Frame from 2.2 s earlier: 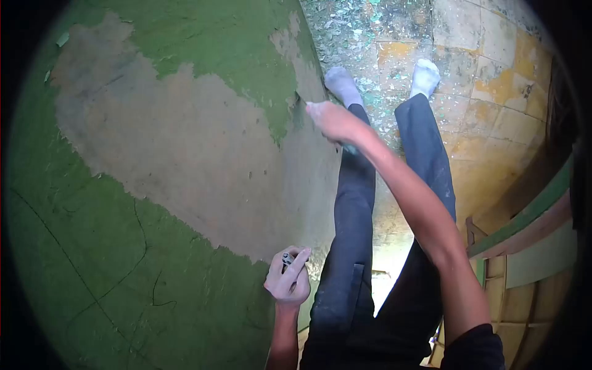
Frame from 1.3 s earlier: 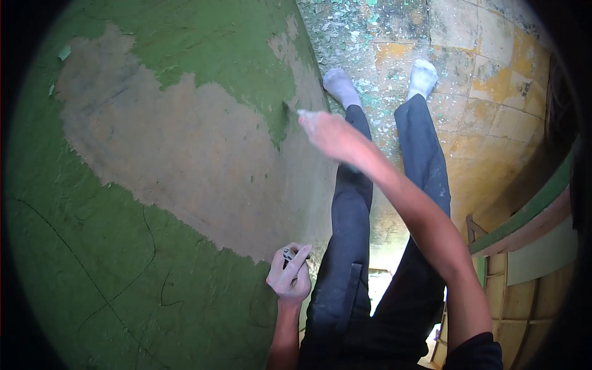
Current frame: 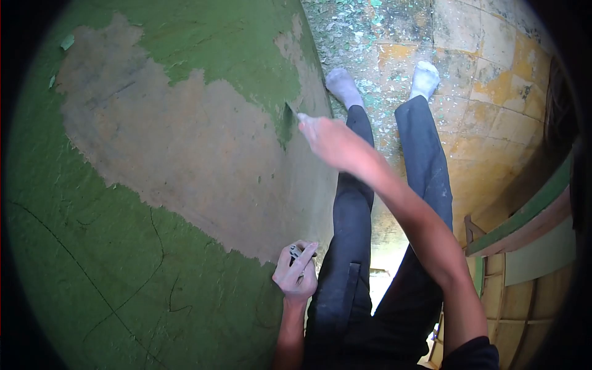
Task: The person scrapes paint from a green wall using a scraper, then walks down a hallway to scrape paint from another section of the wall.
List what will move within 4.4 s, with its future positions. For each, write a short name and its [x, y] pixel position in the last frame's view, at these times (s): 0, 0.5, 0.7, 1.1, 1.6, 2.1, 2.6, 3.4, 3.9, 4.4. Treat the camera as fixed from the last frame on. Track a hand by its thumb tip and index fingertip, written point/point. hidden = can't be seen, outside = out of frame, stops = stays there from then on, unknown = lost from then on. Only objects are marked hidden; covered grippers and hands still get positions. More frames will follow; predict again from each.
paint scraper with dark green handle: [309, 125] [304, 171] [310, 143] [304, 169] [312, 86] [288, 64] [306, 39] [221, 21] [126, 3] [143, 202]
right hand: [301, 128]/[302, 121] [307, 168]/[305, 160] [305, 144]/[302, 136] [305, 172]/[303, 158] [303, 81]/[303, 80] [291, 61]/[286, 54] [290, 33]/[296, 47] [228, 36]/[223, 5] [127, 20]/outside [139, 209]/[127, 134]

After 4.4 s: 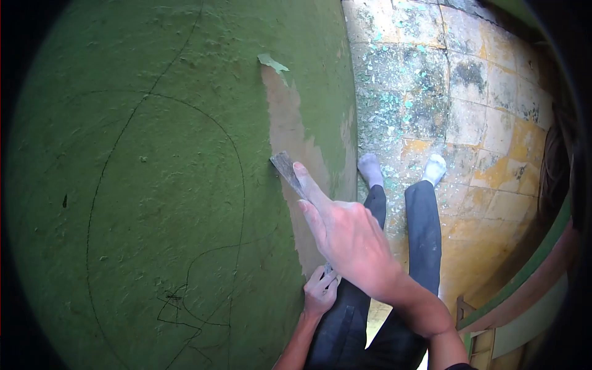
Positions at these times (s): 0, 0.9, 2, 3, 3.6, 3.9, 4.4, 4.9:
paint scraper with dark green handle: [305, 190] [309, 46] [306, 91] [303, 147] [304, 41] [452, 199] [457, 342] [434, 346]
small narrow metal tool: [328, 270] [328, 266] [328, 265] [327, 267] [329, 266] [329, 280] [313, 274] [338, 274]
left hand: [332, 277]/[339, 266] [333, 275]/[341, 263] [332, 275]/[340, 264] [330, 275]/[339, 265] [332, 276]/[340, 265] [332, 290]/[340, 281] [321, 287]/[316, 261] [342, 277]/[338, 281]
right hand: [308, 190]/[304, 158] [310, 62]/[306, 43] [314, 99]/[306, 82] [312, 149]/[299, 112] [302, 50]/[295, 32] [447, 210]/[453, 189] [450, 345]/[457, 336] [402, 342]/[403, 338]

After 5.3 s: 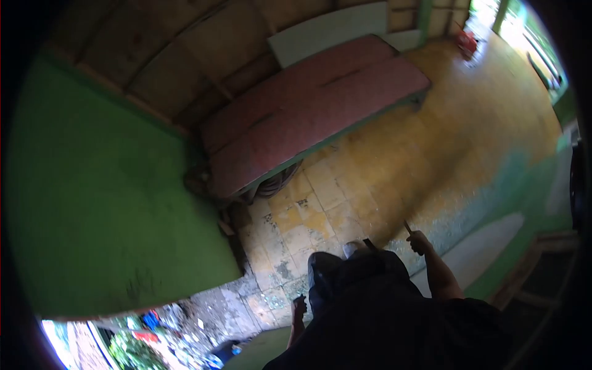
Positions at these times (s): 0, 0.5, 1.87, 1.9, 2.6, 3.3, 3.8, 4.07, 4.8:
paint scraper with dark green handle: [413, 234] [419, 281] [480, 180] [478, 179] [508, 175] [510, 158] [529, 200] [526, 206] [527, 206]
small narrow metal tool: [301, 299] [293, 216] hidden hidden [515, 113] [551, 171] [545, 178] [544, 180] [544, 185]
left hand: [303, 294]/[305, 299] [299, 206]/[300, 216] [445, 95]/[442, 96] [449, 93]/[447, 94] [515, 115]/[512, 115] [550, 171]/[548, 170] [542, 179]/[541, 180] [541, 181]/[541, 182] [541, 184]/[540, 186]
right hand: [406, 238]/[408, 240] [417, 277]/[414, 279] [484, 176]/[478, 178] [482, 176]/[475, 176] [511, 176]/[507, 174] [513, 163]/[506, 169] [530, 197]/[527, 207] [527, 201]/[525, 212] [527, 200]/[526, 212]

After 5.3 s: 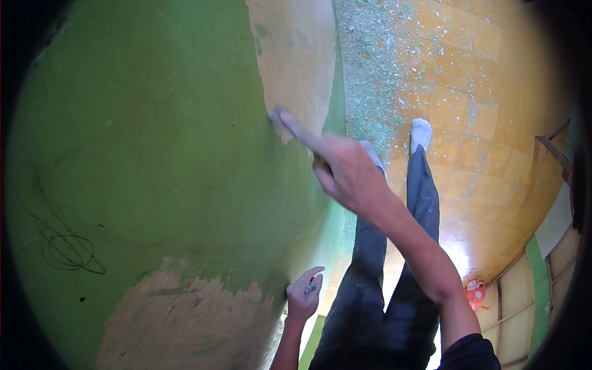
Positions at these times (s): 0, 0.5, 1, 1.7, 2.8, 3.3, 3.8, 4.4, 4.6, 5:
paint scraper with dark green handle: [305, 146] [299, 101] [299, 124] [297, 99] [293, 153] [303, 46] [544, 312] hidden hidden hidden
small narrow metal tool: [311, 286] [310, 285] [308, 286] [309, 285] [309, 285] [305, 286] [333, 306] hidden hidden hidden
left hand: [320, 276]/[320, 269] [320, 275]/[320, 268] [319, 277]/[319, 270] [320, 274]/[321, 267] [320, 276]/[320, 267] [316, 280]/[316, 274] [357, 321]/[360, 285] unknown
right hand: [326, 165]/[292, 116] [319, 125]/[276, 73] [315, 132]/[272, 75] [324, 129]/[276, 76] [295, 159]/[277, 119] [306, 65]/[283, 18] unknown

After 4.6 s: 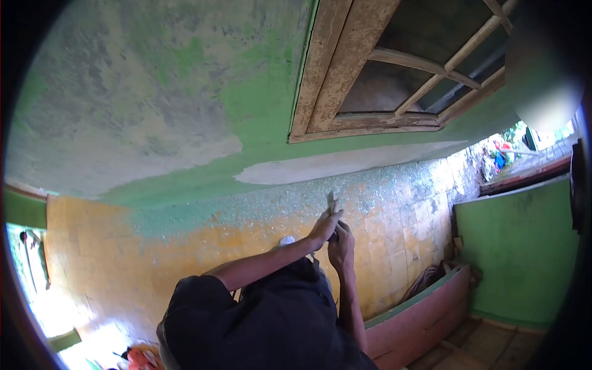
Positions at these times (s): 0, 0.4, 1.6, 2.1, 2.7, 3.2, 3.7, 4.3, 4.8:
paint scraper with dark green handle: [332, 217] [343, 193] [270, 172] [277, 169] [264, 170] [264, 170] [258, 175] [266, 175] [265, 173]
left hand: [341, 211]/[339, 201] [340, 179]/[338, 173] [273, 170]/[259, 169] [276, 166]/[265, 167] [263, 168]/[253, 169] [264, 168]/[254, 168] [258, 171]/[246, 171] [258, 171]/[258, 174] [261, 168]/[251, 172]
right hand: [335, 234]/[333, 220] [348, 197]/[344, 199] [307, 174]/[310, 173] [312, 172]/[314, 169] stops

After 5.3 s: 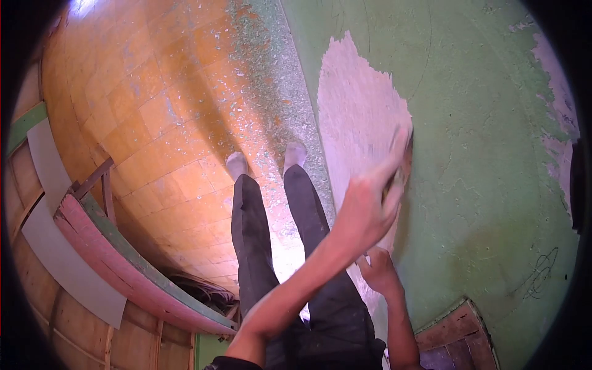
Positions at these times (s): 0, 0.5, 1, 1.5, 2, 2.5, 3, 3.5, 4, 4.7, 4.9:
paint scraper with dark green handle: [393, 176] [376, 115] [380, 121] [380, 151] [385, 164] [385, 122] [382, 100] [382, 126] [383, 121] [384, 95] [383, 89]
left hand: [392, 178]/[401, 119] [372, 142]/[385, 87] [372, 140]/[384, 86] [371, 147]/[390, 93] [376, 169]/[403, 117] [378, 139]/[398, 83] [377, 124]/[390, 65] [373, 137]/[396, 81] [377, 125]/[394, 70] [375, 112]/[388, 51] [370, 99]/[381, 43]

